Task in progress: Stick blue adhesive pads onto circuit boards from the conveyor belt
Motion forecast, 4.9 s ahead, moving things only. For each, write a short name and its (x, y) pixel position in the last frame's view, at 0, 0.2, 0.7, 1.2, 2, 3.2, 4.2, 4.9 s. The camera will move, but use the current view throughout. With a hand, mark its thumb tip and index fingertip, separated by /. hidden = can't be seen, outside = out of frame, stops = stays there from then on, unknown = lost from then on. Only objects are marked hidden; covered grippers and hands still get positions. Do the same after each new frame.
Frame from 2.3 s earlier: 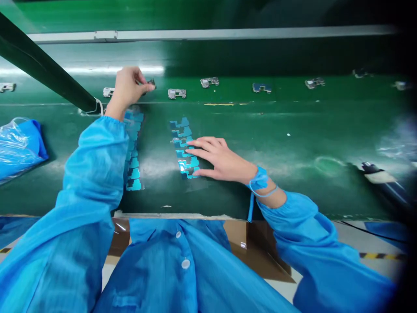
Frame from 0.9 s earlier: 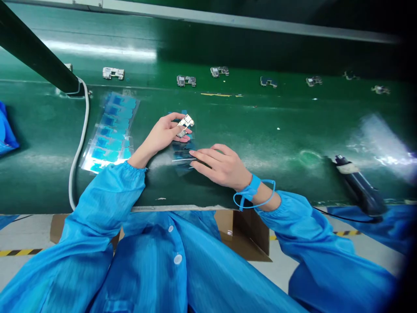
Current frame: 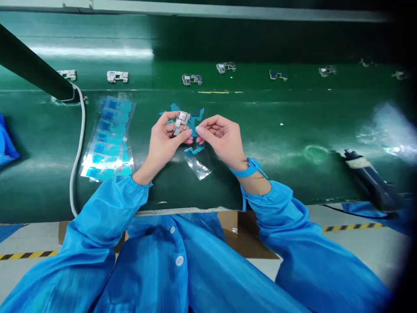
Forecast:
small circuit board with silver shields: (182, 123) (182, 123) (191, 127) (193, 135) stops
blue adhesive pad: (195, 124) (196, 125) (196, 129) (193, 135) stops
left hand: (198, 133)/(181, 118) (197, 132)/(182, 119) (194, 125)/(188, 110) (188, 123)/(193, 119) (189, 123)/(194, 120) (187, 118)/(195, 120) (189, 121)/(195, 121) (189, 124)/(195, 122)
right hand: (194, 134)/(200, 131) (198, 129)/(202, 131) (197, 139)/(200, 139) (190, 144)/(198, 143) stops

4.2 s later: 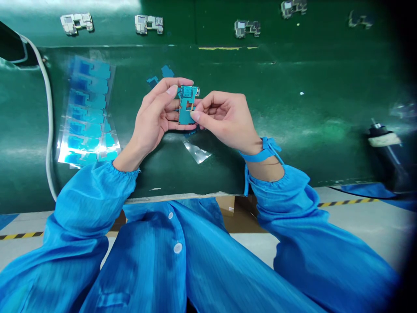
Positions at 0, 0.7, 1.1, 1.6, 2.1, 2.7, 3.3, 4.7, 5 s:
small circuit board with silver shields: (188, 105) (190, 105) (195, 103) (200, 101) hidden outside outside stops
small circuit board with silver shields: (77, 23) (77, 23) (77, 23) (77, 23) (77, 23) (77, 23) (150, 0) (171, 75) (180, 87)
blue adhesive pad: (187, 106) (189, 106) (194, 104) (200, 102) hidden (229, 1) outside stops
blue adhesive pad: hidden hidden hidden hidden hidden (193, 126) (193, 126) (194, 90) (192, 94)
clear backing strip with blue pads: (186, 134) (186, 134) (186, 134) (186, 134) (186, 134) (186, 134) (176, 125) (175, 138) (175, 138)
left hand: (181, 83)/(191, 86) (182, 87)/(190, 87) (182, 91)/(191, 87) (196, 106)/(190, 86) (196, 115)/(180, 71) (157, 47)/(150, 29) (158, 29)/(143, 25) (183, 84)/(176, 81) (185, 88)/(181, 69)
right hand: (185, 116)/(198, 118) (184, 119)/(199, 117) (185, 119)/(200, 117) (185, 120)/(200, 117) (208, 91)/(200, 103) (215, 45)/(218, 55) (183, 144)/(174, 125) (197, 101)/(203, 107) (195, 106)/(200, 110)

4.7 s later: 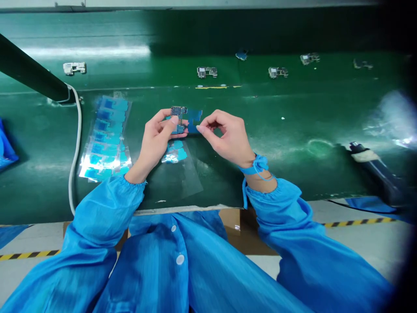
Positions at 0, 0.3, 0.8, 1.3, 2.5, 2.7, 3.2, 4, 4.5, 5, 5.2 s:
small circuit board with silver shields: (179, 120) (183, 125) (187, 130) (187, 131) (187, 134) stops
blue adhesive pad: (194, 120) (192, 124) (188, 129) stops
left hand: (185, 118)/(180, 115) (187, 120)/(184, 105) (181, 118)/(189, 114) (184, 118)/(190, 115) stops
right hand: (196, 129)/(202, 132) (194, 134)/(199, 135) (189, 137)/(195, 139) stops

